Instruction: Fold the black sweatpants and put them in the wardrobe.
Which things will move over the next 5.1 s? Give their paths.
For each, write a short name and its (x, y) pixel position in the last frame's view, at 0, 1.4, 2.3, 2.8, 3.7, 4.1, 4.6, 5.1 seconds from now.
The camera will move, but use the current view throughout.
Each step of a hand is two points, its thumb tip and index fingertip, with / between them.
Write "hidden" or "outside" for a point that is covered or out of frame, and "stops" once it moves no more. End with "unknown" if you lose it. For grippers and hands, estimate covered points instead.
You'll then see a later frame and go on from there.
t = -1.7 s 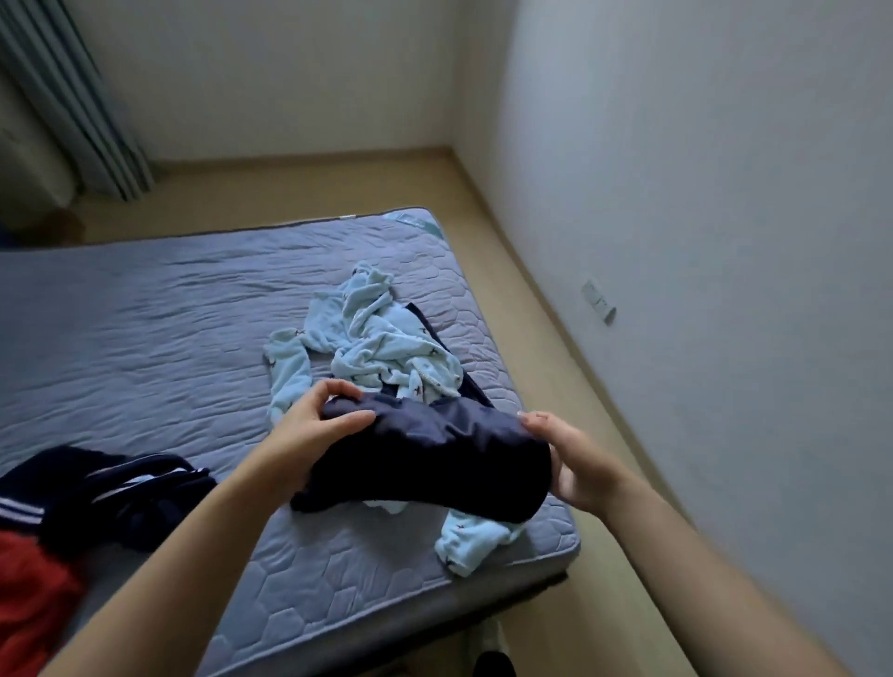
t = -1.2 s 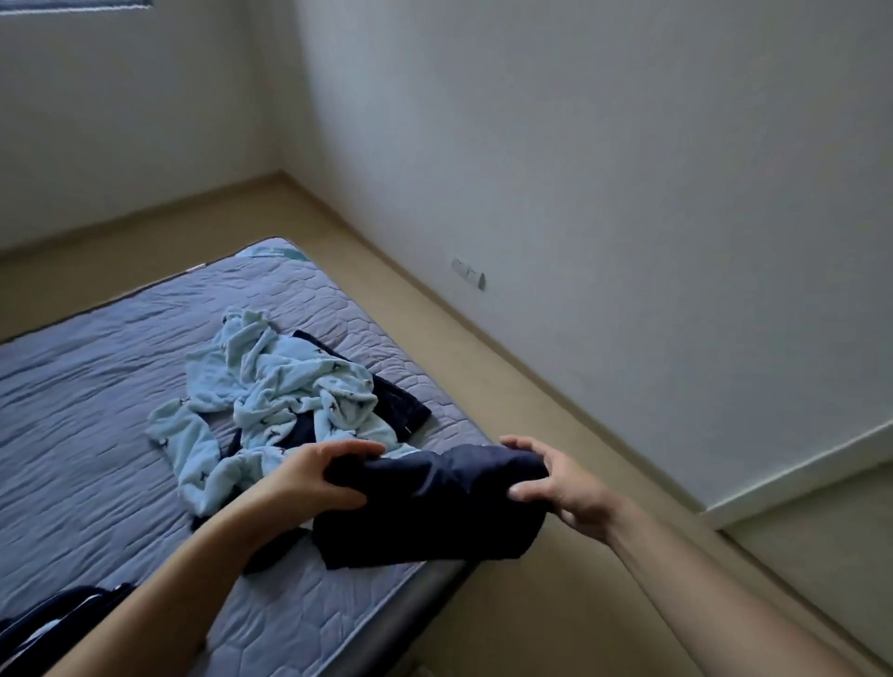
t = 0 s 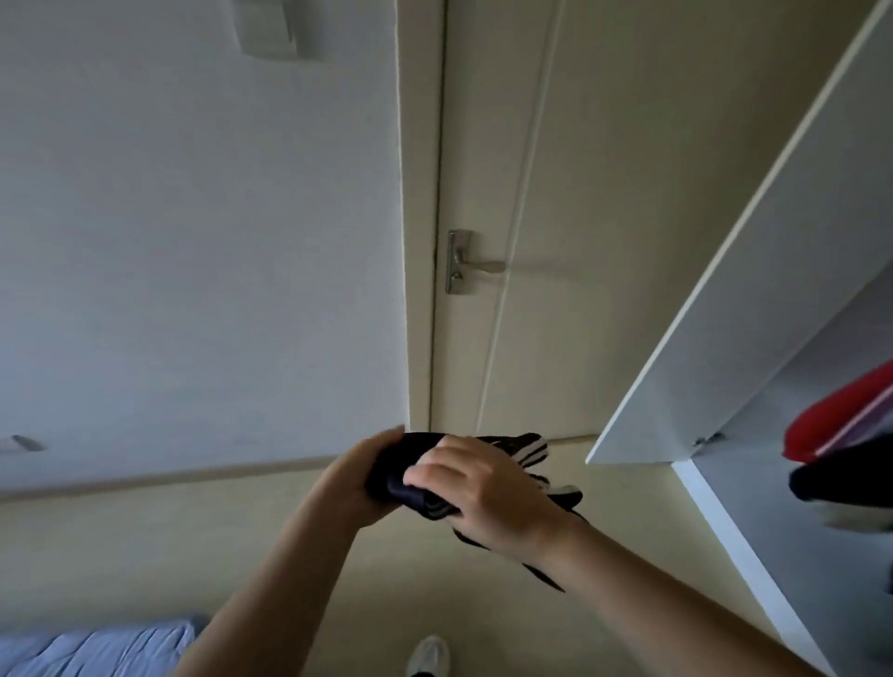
dark navy-black sweatpants with white stripes: (444, 475) outside outside outside outside outside outside outside
left hand: (404, 427)/(432, 441) outside outside outside outside outside outside outside
right hand: (429, 481)/(409, 467) outside outside outside outside outside outside outside

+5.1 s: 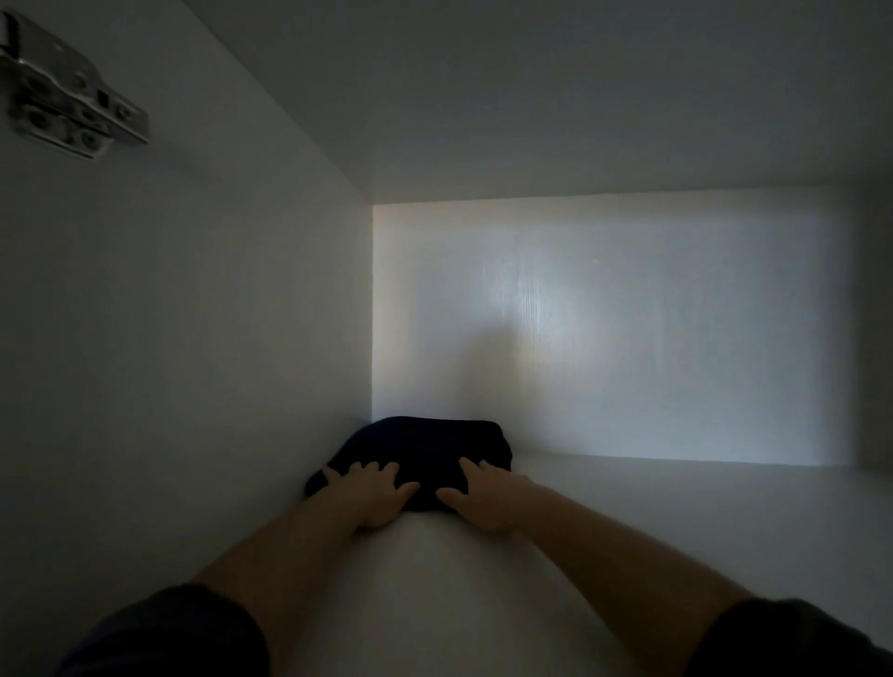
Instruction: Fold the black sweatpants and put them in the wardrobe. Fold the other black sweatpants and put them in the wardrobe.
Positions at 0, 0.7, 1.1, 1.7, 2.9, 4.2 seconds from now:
dark navy-black sweatpants with white stripes: (423, 454) outside hidden hidden hidden hidden

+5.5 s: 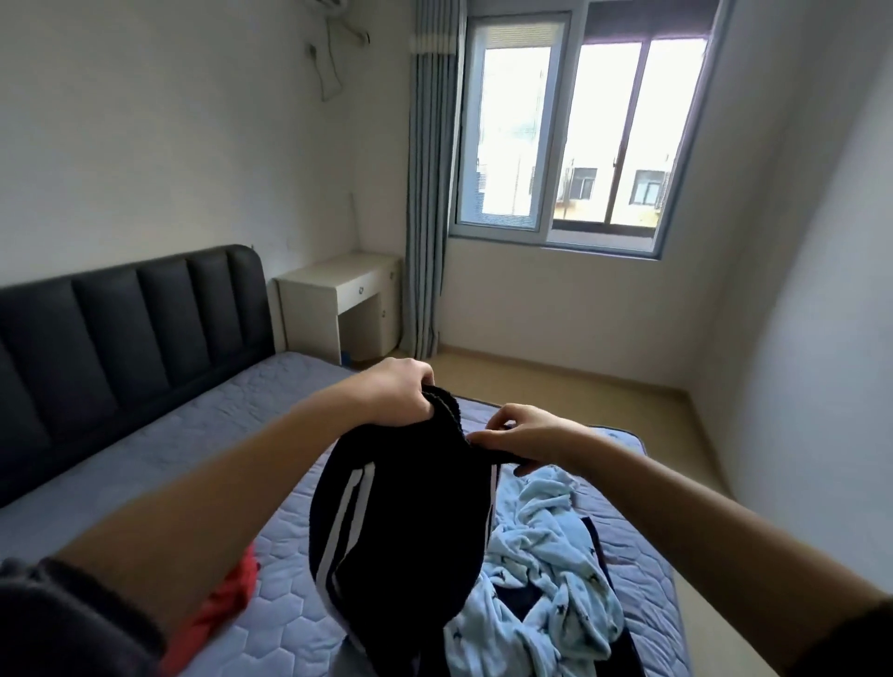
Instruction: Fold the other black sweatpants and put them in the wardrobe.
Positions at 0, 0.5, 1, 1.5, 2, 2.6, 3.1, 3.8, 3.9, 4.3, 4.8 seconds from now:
black sweatpants with white side stripes: (402, 530) (428, 508) (456, 489) (494, 398) (503, 392) (508, 376) (492, 384) (503, 399) (506, 398) (503, 401) (502, 405)
left hand: (431, 403)/(434, 399) (431, 370)/(439, 350) (408, 374)/(425, 379) (394, 214)/(388, 212) (400, 156)/(400, 155) (394, 158)/(402, 149) (413, 204)/(394, 211) (511, 212)/(507, 239) (513, 212)/(509, 242) (522, 243)/(513, 267) (536, 254)/(520, 245)
right hand: (463, 429)/(488, 444) (505, 422)/(480, 399) (578, 378)/(590, 378) (637, 196)/(662, 207) (665, 199)/(675, 193) (653, 193)/(645, 160) (605, 225)/(606, 237) (528, 239)/(522, 255) (534, 242)/(525, 255) (542, 251)/(529, 263) (571, 262)/(542, 258)

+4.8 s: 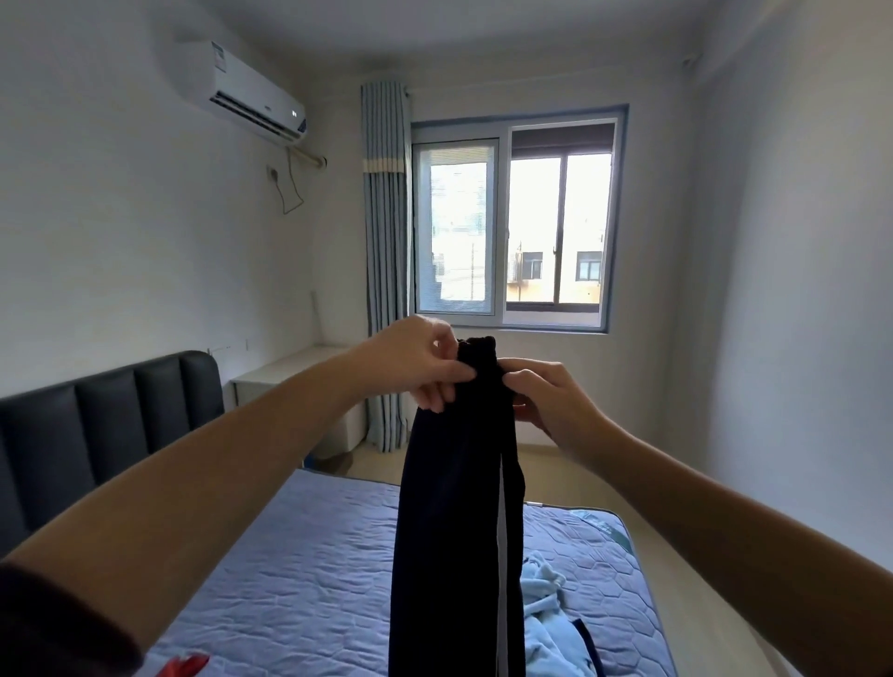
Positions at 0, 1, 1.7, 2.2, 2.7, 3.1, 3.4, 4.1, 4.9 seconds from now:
black sweatpants with white side stripes: (456, 523) (492, 502) (512, 505) (500, 506) (469, 493) (358, 484) (291, 488) (263, 489) outside
left hand: (469, 375)/(454, 366) (418, 380)/(422, 330) (431, 362)/(464, 345) (456, 371)/(453, 339) (444, 309)/(444, 325) (333, 318)/(326, 345) (276, 359)/(257, 368) (237, 471)/(234, 466) outside
right hand: (502, 379)/(473, 381) (519, 360)/(511, 338) (542, 382)/(532, 360) (533, 370)/(527, 349) (514, 335)/(508, 341) (394, 332)/(392, 350) (319, 366)/(327, 361) (312, 475)/(321, 460) outside

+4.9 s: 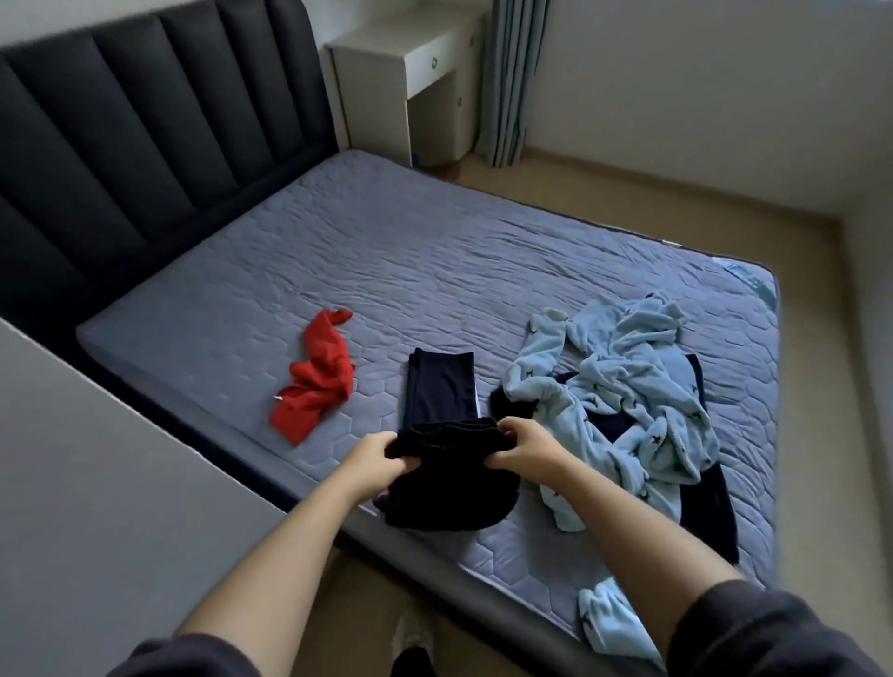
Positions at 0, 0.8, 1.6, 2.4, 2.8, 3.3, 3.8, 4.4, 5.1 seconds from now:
black sweatpants with white side stripes: (446, 454) (442, 428) (442, 455) (451, 436) (446, 442) (452, 468) outside hidden hidden
left hand: (413, 462)/(412, 457) (418, 367)/(404, 358) (406, 533)/(396, 537) (407, 409)/(413, 413) (427, 438)/(402, 447) (431, 471)/(424, 468) outside unknown
right hand: (487, 462)/(488, 445) (464, 372)/(482, 364) (484, 519)/(483, 517) (495, 404)/(488, 406) (467, 436)/(489, 430) (482, 457)/(476, 472) outside unknown

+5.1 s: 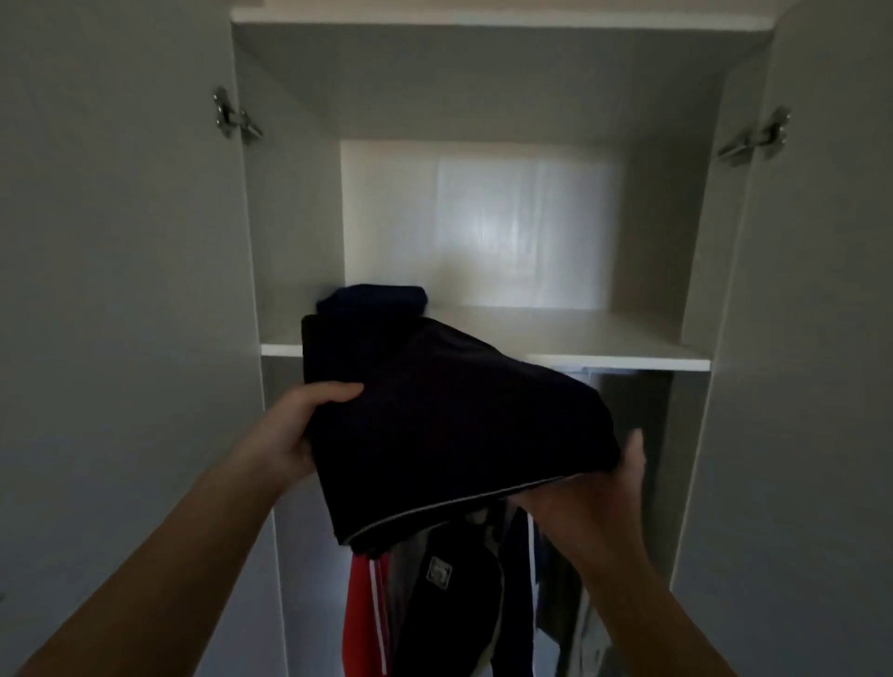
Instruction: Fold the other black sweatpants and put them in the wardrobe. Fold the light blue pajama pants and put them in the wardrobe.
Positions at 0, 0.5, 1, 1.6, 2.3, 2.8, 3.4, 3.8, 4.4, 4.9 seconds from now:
black sweatpants with white side stripes: (446, 426) (411, 275) (389, 272) (390, 292) (369, 279) hidden hidden hidden hidden hidden
left hand: (364, 396)/(374, 387) (379, 269)/(376, 278) (353, 254)/(339, 246) (376, 268)/(375, 261) (438, 291)/(431, 284) (863, 611)/(892, 586) unknown
right hand: (604, 413)/(545, 398) (449, 276)/(446, 274) (410, 269)/(408, 274) (406, 269)/(419, 256) (446, 297)/(455, 281) outside unknown

